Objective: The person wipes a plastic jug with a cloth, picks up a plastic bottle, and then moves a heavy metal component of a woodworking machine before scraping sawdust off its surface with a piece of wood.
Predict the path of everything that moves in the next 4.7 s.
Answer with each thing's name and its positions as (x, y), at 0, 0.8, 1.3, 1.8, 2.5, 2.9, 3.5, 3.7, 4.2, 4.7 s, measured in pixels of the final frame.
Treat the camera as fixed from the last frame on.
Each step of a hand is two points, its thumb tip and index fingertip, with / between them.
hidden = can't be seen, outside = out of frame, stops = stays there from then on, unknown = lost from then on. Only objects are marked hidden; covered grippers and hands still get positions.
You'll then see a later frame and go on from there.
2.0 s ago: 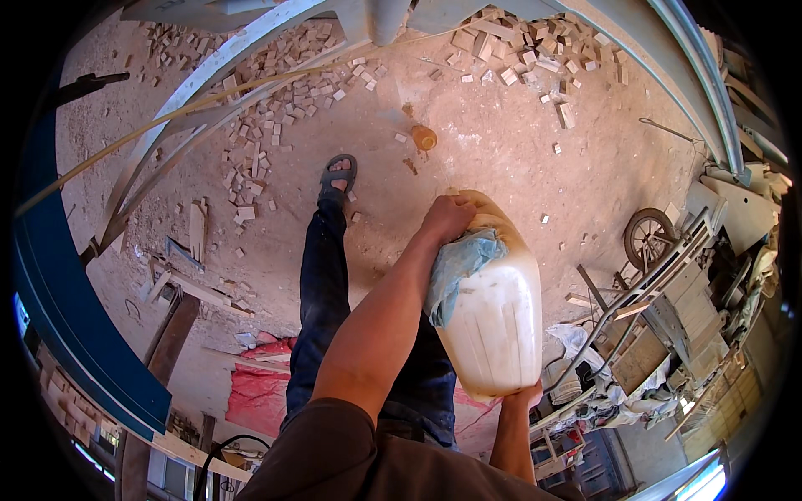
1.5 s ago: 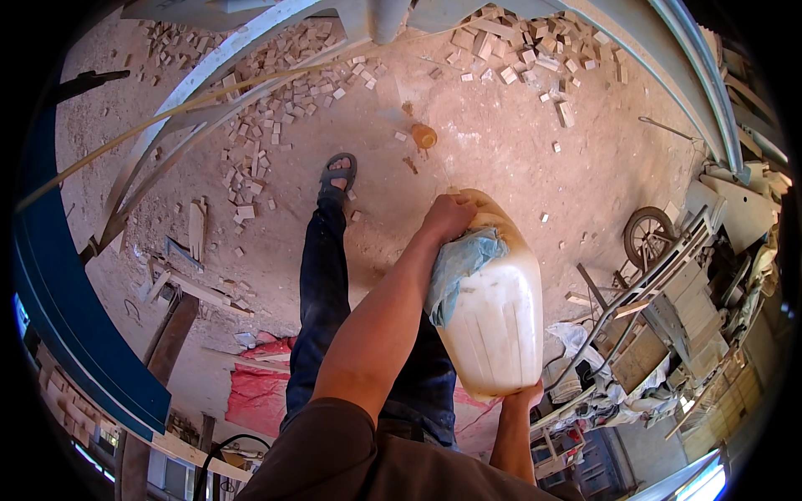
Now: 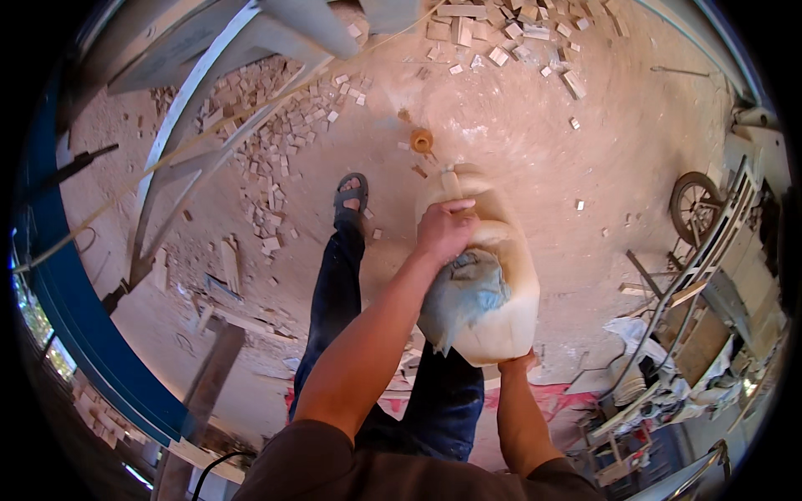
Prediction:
large plastic jug with blue wrapped neck: (484, 261) (478, 237) (472, 231) stops
small beige jug cap: hidden (566, 300) (533, 241) (518, 217) (510, 257) (514, 243) (509, 201) (511, 203) (522, 195) (526, 196)
left hand: (474, 220)/(471, 208) (496, 285)/(498, 285) (497, 271)/(502, 269) (459, 283)/(460, 267) (353, 331)/(350, 316) (350, 323)/(348, 311) (344, 318)/(341, 307) (342, 317)/(339, 306) stops
right hand: (531, 341)/(521, 326) (565, 296)/(559, 290) (534, 252)/(542, 230) (509, 224)/(524, 212) (496, 261)/(516, 253) (505, 254)/(524, 240) (507, 211)/(516, 198) (506, 208)/(516, 198) (516, 189)/(535, 208) (516, 191)/(528, 198)

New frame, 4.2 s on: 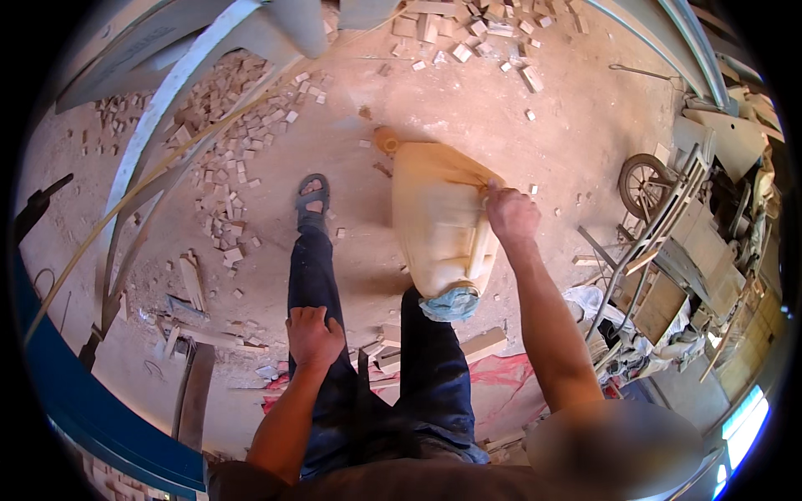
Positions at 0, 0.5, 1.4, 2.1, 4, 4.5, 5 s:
small beige jug cap: (491, 190) (493, 191) hidden hidden (573, 212) stops
yellow bottle cap: hidden hidden hidden hidden (450, 274) (430, 295) (426, 309)
left hand: (330, 321)/(325, 312) (326, 321)/(321, 310) (329, 323)/(325, 311) (330, 322)/(327, 312) (448, 284)/(461, 255) (394, 169)/(358, 140) (389, 134)/(346, 111)
right hand: (489, 187)/(505, 202) (488, 188)/(498, 194) (490, 188)/(503, 188) (486, 195)/(506, 194) (459, 272)/(444, 255) (431, 300)/(427, 288) (425, 316)/(423, 304)

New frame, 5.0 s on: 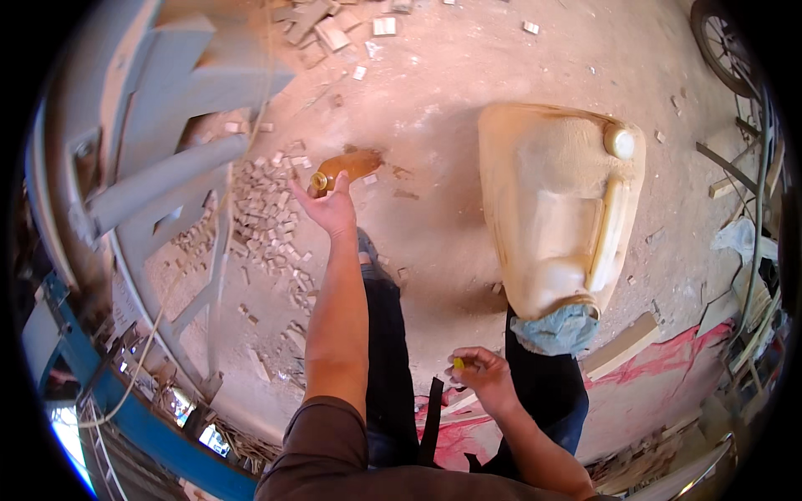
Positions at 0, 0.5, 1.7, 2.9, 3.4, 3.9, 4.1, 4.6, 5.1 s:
small amber plastic bottle: (347, 168) (45, 331) hidden hidden hidden hidden hidden hidden hidden
yellow bottle cap: (459, 364) outside hidden hidden hidden hidden hidden hidden hidden
right hand: (454, 375)/(455, 359) outside/(386, 498) unknown

